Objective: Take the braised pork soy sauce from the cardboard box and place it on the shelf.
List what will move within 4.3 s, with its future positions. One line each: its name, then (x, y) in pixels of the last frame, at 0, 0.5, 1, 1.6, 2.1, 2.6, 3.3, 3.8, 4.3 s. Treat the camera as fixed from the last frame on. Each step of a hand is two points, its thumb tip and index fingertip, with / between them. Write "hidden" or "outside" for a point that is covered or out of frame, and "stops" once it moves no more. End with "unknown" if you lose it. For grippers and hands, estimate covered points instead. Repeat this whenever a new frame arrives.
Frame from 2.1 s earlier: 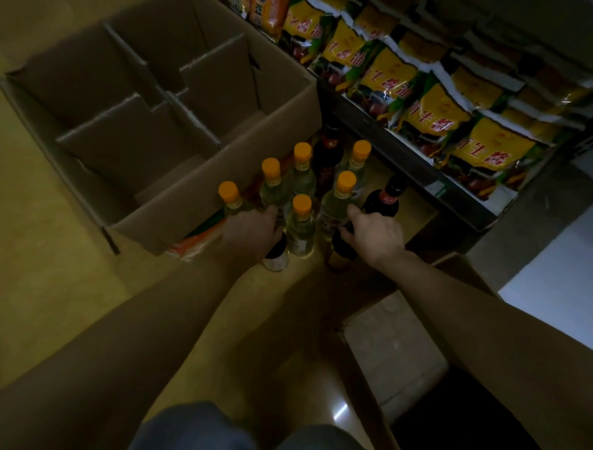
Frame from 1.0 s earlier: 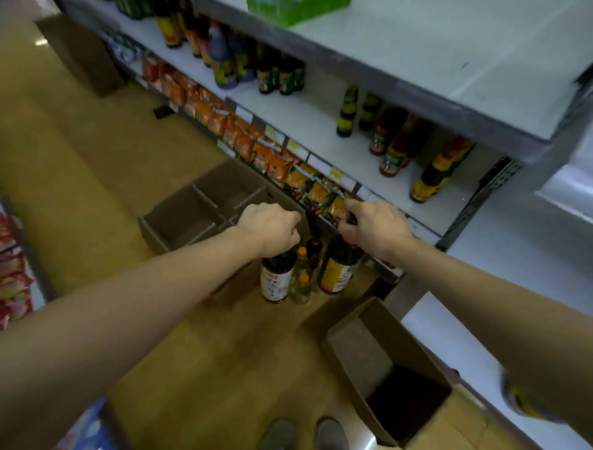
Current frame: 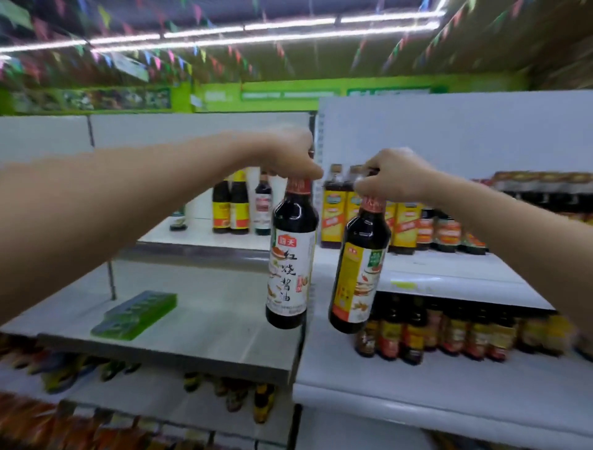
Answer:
dark braising soy sauce bottle: (291, 252) outside outside outside outside outside outside outside outside
dark braising soy sauce bottle: (359, 262) outside outside outside outside outside outside outside outside
left hand: (317, 170)/(299, 174) outside outside outside outside outside outside outside outside
right hand: (357, 184)/(378, 190) outside outside outside unknown

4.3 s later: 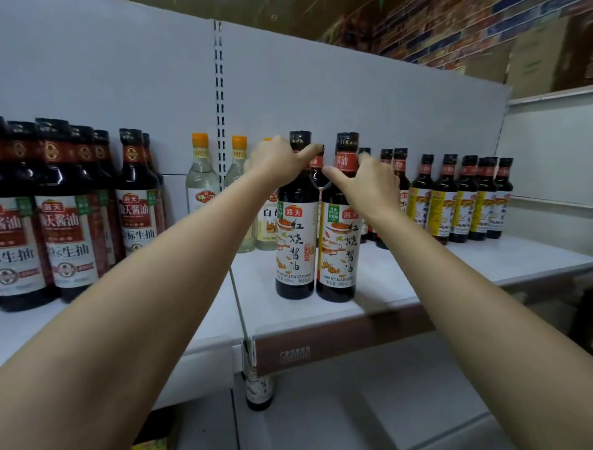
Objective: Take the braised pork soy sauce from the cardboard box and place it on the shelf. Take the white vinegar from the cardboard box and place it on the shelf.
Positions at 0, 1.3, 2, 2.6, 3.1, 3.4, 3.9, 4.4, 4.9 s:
dark braising soy sauce bottle: (296, 225) (324, 210) (347, 205) (347, 204) (348, 203) (349, 204) (349, 204) hidden hidden
dark braising soy sauce bottle: (340, 227) (356, 212) (372, 205) (373, 203) (371, 203) (374, 203) (374, 203) hidden hidden
left hand: (321, 143)/(291, 170) (335, 245)/(313, 224) (360, 235)/(334, 221) (359, 243)/(337, 235) (360, 241)/(340, 234) (350, 241)/(337, 233) (194, 257)/(159, 253) unknown
right hand: (324, 162)/(345, 169) (340, 250)/(369, 229) (370, 245)/(382, 232) (372, 240)/(377, 236) (379, 243)/(374, 244) (363, 239)/(364, 241) (195, 281)/(199, 235) unknown

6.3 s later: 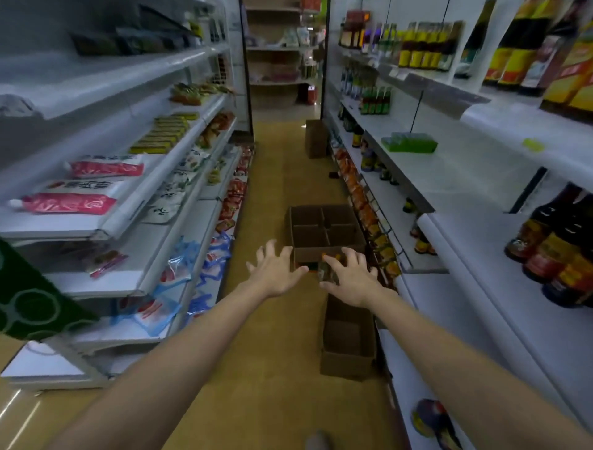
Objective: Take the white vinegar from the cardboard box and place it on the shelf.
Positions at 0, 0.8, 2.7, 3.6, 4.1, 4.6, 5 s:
orange-capped white vinegar bottle: hidden hidden (323, 262) (329, 208) (344, 152) (368, 116) (383, 111)
orange-capped white vinegar bottle: hidden hidden (334, 268) (337, 213) (358, 159) (374, 129) (388, 124)
left hand: (307, 265)/(289, 244) (324, 206)/(322, 196) (328, 260)/(327, 258) (338, 202)/(339, 201) (361, 139)/(362, 140) (392, 92)/(387, 89) (417, 73)/(413, 71)
right hand: (319, 280)/(325, 253) (327, 209)/(341, 203) (338, 268)/(342, 266) (345, 206)/(346, 207) (367, 146)/(371, 146) (392, 105)/(396, 107) (417, 88)/(417, 91)

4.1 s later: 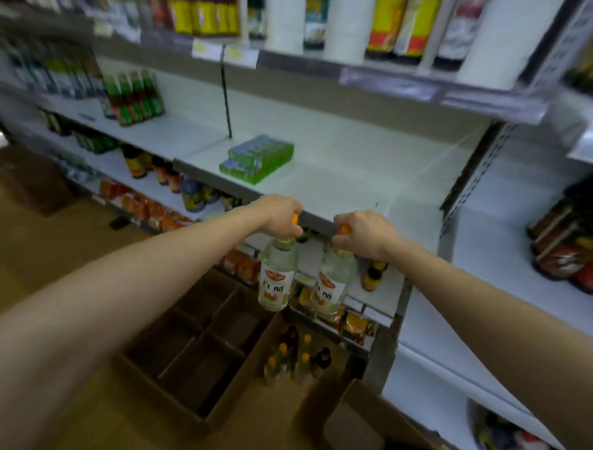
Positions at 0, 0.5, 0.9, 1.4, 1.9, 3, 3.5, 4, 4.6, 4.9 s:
orange-capped white vinegar bottle: (278, 269) (380, 203) outside outside hidden hidden hidden hidden hidden hidden
orange-capped white vinegar bottle: (335, 276) (449, 240) outside hidden hidden hidden hidden hidden hidden hidden
left hand: (303, 229)/(294, 224) (429, 125)/(412, 118) outside unknown
right hand: (330, 237)/(340, 236) (463, 162)/(486, 169) outside unknown

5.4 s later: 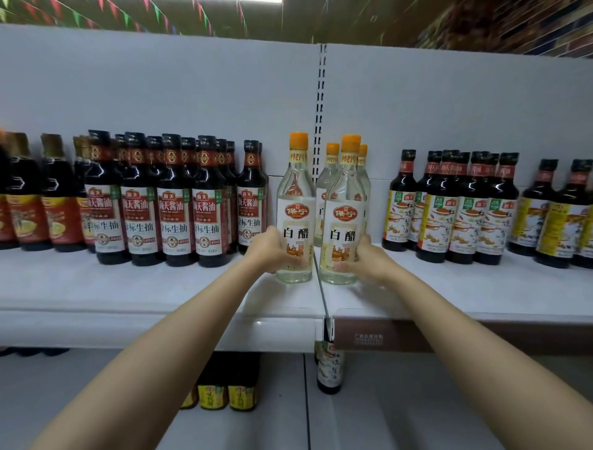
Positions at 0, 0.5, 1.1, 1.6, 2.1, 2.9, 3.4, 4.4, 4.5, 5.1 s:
orange-capped white vinegar bottle: (296, 218) (298, 209) (300, 205) (300, 204) (300, 206) (300, 206) hidden hidden hidden hidden
orange-capped white vinegar bottle: (342, 220) (335, 214) (334, 207) (331, 207) (326, 211) (326, 211) hidden hidden hidden hidden
left hand: (306, 266)/(289, 253) (306, 249)/(295, 235) (310, 242)/(295, 228) (310, 241)/(291, 226) (291, 232)/(279, 229) outside unknown
right hand: (333, 264)/(352, 239) (324, 255)/(345, 236) (329, 244)/(344, 228) (324, 243)/(340, 228) (325, 254)/(337, 221) outside unknown

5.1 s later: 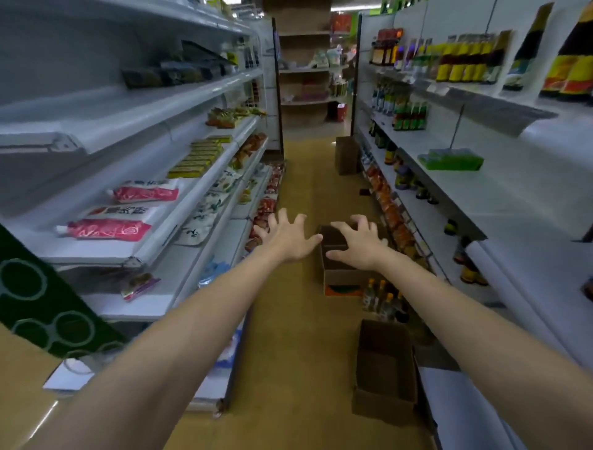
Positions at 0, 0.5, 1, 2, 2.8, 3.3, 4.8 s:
orange-capped white vinegar bottle: (369, 295) (369, 295) (369, 295) (369, 295) (369, 289) (371, 239) outside
orange-capped white vinegar bottle: (386, 309) (386, 309) (386, 309) (386, 309) (381, 301) (382, 245) outside
left hand: (321, 234)/(302, 214) (341, 210)/(329, 197) (357, 216)/(355, 208) (370, 274)/(371, 269) (375, 278)/(376, 275) (381, 220)/(381, 218) outside
right hand: (326, 250)/(332, 221) (341, 218)/(349, 201) (365, 225)/(376, 216) (382, 285)/(391, 279) (384, 288)/(387, 288) (387, 227)/(391, 229) outside

